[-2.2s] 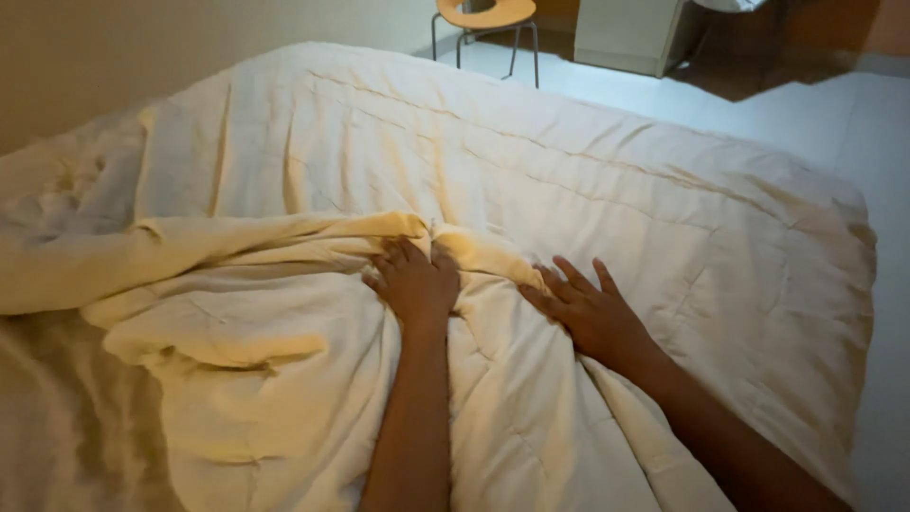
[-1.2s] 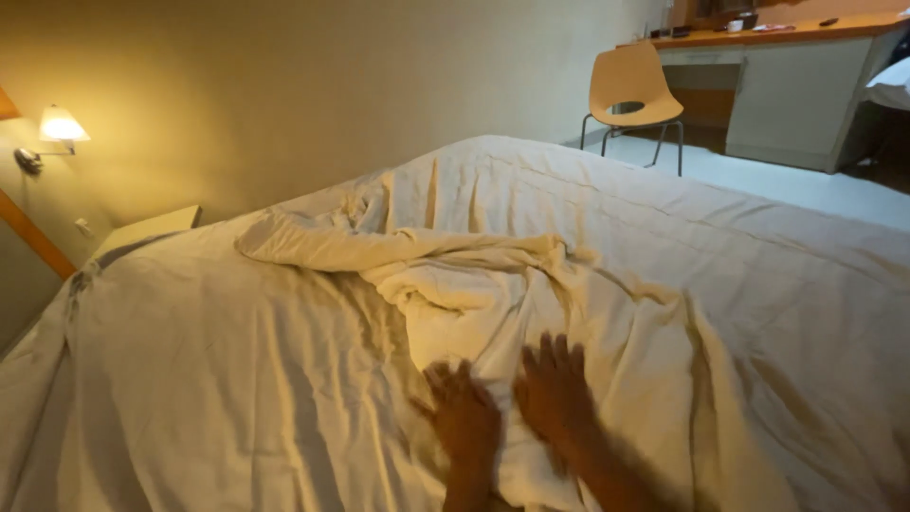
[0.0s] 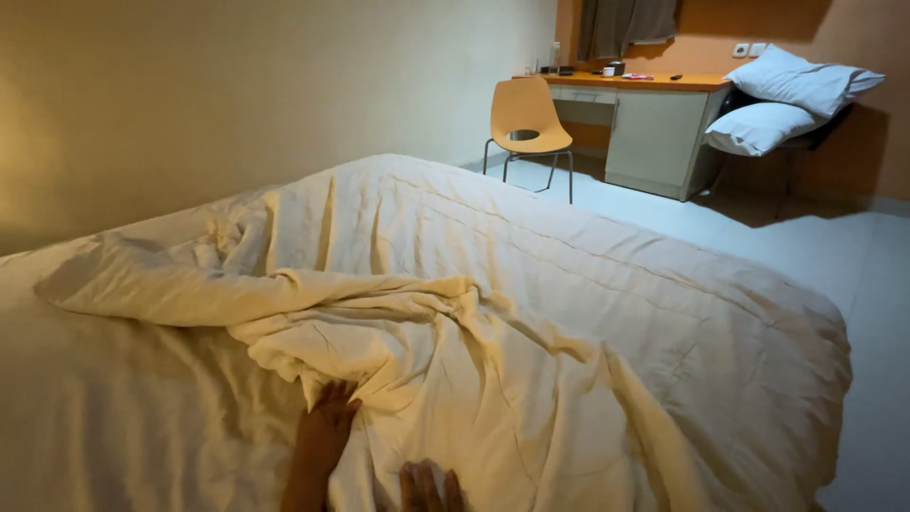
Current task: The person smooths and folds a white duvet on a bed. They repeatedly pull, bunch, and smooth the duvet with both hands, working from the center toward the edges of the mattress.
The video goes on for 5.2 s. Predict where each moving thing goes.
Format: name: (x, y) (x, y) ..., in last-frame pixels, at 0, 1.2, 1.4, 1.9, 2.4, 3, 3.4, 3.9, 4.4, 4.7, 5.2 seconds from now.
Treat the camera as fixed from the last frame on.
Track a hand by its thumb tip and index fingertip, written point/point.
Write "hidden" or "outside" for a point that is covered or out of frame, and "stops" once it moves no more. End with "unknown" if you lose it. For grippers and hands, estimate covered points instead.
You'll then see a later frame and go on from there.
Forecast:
white duvet: (512, 334) (464, 456) (439, 479) (433, 490) (494, 502) outside outside outside outside (471, 507) (490, 490)
left hand: (358, 406)/(353, 389) outside outside outside outside outside outside outside outside outside outside
right hand: (379, 505)/(389, 483) outside outside outside outside outside outside outside outside outside outside

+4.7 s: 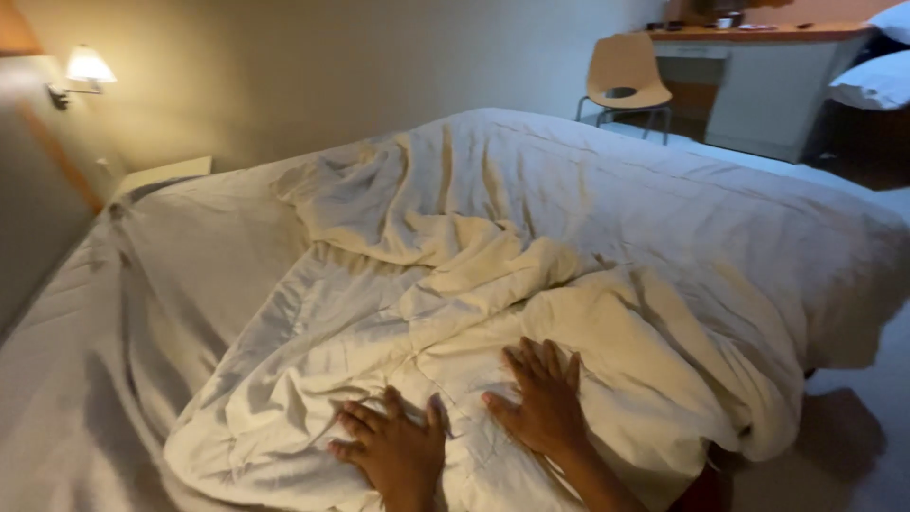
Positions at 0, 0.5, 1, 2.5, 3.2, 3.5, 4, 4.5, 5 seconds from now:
white duvet: (519, 284) (533, 280) (534, 278) (514, 321) (532, 297) (536, 294) (521, 271) (525, 262) (507, 258)
left hand: (436, 405)/(385, 388) (439, 405)/(386, 391) (404, 409)/(396, 416) (300, 496)/(250, 465) (312, 490)/(286, 476) (306, 440)/(279, 425) (381, 281)/(361, 265) (451, 241)/(437, 228) (461, 251)/(447, 242)
right hand: (488, 399)/(506, 347) (489, 400)/(504, 354) (484, 401)/(488, 385) outside/(407, 475) outside/(428, 504) (445, 485)/(428, 447) (499, 293)/(497, 265) (540, 243)/(542, 218) (556, 273)/(546, 253)

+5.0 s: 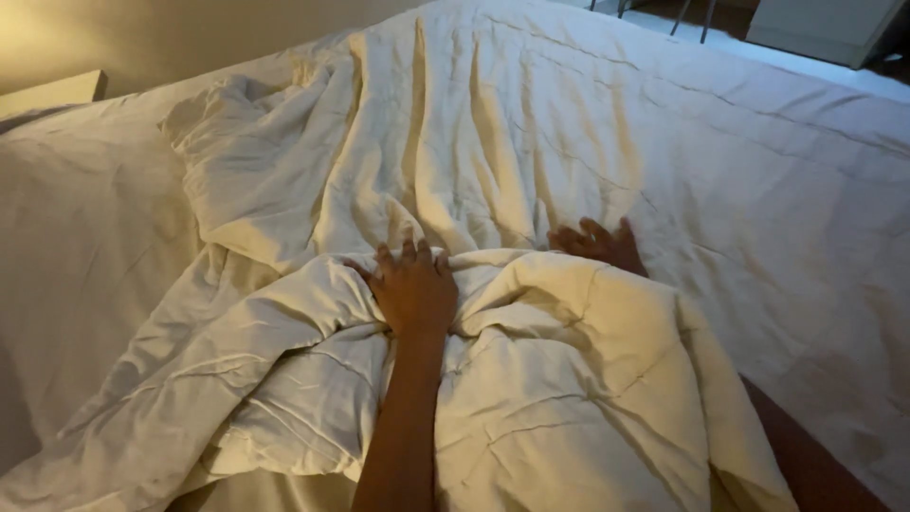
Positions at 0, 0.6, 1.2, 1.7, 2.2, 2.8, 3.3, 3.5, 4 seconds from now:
white duvet: (505, 256) (516, 242) (539, 239) (548, 252) (579, 288) (575, 394) (546, 439) (528, 421) (533, 364)
left hand: (441, 258)/(421, 240) (443, 285)/(425, 255) (447, 364)/(434, 322) (467, 405)/(437, 340) (423, 421)/(413, 386) outside outside outside outside
right hand: (567, 268)/(556, 240) (501, 222)/(507, 214) (487, 312)/(472, 280) (457, 440)/(481, 343) (431, 473)/(454, 364) outside outside outside/(333, 492) (405, 481)/(396, 423)

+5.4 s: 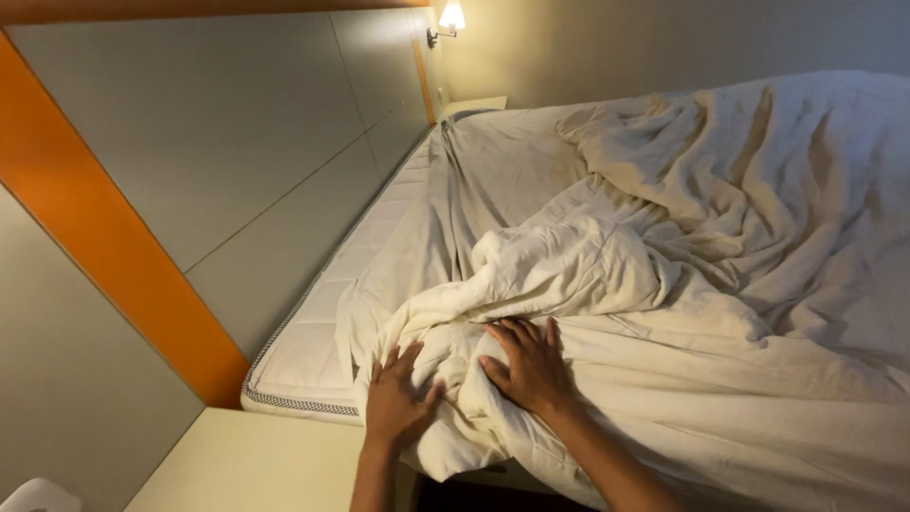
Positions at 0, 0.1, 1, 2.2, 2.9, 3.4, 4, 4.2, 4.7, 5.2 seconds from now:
white duvet: (690, 284) (684, 285) (674, 289) (694, 215) (652, 182) (633, 197) (604, 211) (608, 206) stops
left hand: (440, 387)/(421, 346) (455, 395)/(419, 342) (374, 411)/(386, 353) (524, 248)/(505, 239) (550, 244)/(542, 228) (525, 212)/(521, 202) (511, 208)/(501, 199) (510, 210)/(498, 202) (502, 217)/(507, 211) (481, 240)/(489, 228)
right hand: (483, 361)/(492, 326) (485, 361)/(493, 326) (444, 389)/(447, 345) (562, 226)/(576, 214) (559, 235)/(565, 221) (540, 194)/(543, 188) (527, 190)/(531, 185) (526, 193)/(530, 185) (528, 210)/(528, 195) (540, 215)/(537, 200)

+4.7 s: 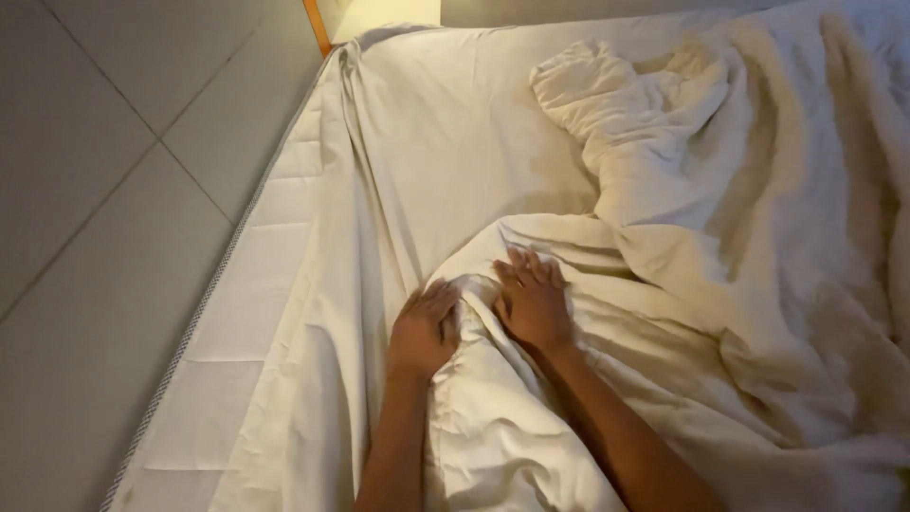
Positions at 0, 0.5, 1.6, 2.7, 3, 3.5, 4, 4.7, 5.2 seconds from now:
white duvet: (675, 292) (693, 341) outside (621, 493) (581, 475) outside outside outside outside
left hand: (452, 311)/(461, 293) (415, 396)/(430, 361) outside/(414, 502) (205, 496)/(204, 445) (185, 503)/(175, 457) outside outside outside outside
right hand: (501, 294)/(500, 263) (533, 342)/(526, 310) outside (411, 479)/(407, 430) (372, 472)/(370, 425) outside outside outside outside

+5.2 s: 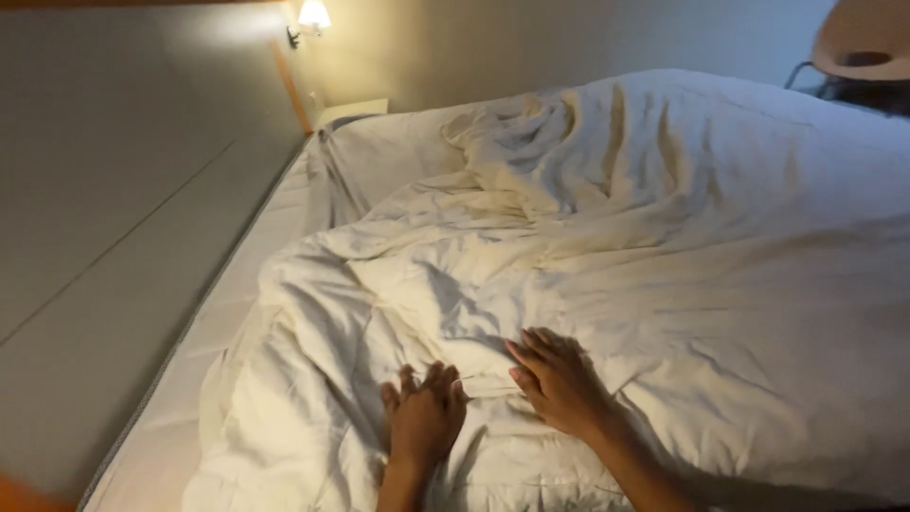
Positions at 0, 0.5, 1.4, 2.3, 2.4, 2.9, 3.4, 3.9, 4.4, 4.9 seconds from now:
white duvet: (597, 277) (624, 272) (635, 283) (607, 260) (600, 254) (583, 260) (579, 263) (595, 266) (634, 259) (640, 272)
left hand: (463, 388)/(454, 368) (616, 401)/(569, 340) (628, 472)/(627, 434) (517, 322)/(478, 292) (513, 314)/(476, 286) (497, 275)/(463, 256) (486, 286)/(477, 267) (505, 324)/(502, 306) (504, 337)/(498, 312) (518, 344)/(498, 320)
right hand: (518, 373)/(517, 344) (695, 324)/(697, 311) (754, 386)/(753, 361) (596, 300)/(622, 274) (571, 304)/(591, 271) (537, 275)/(564, 242) (552, 286)/(563, 261) (526, 323)/(534, 293) (539, 333)/(550, 308) (551, 336)/(557, 319)

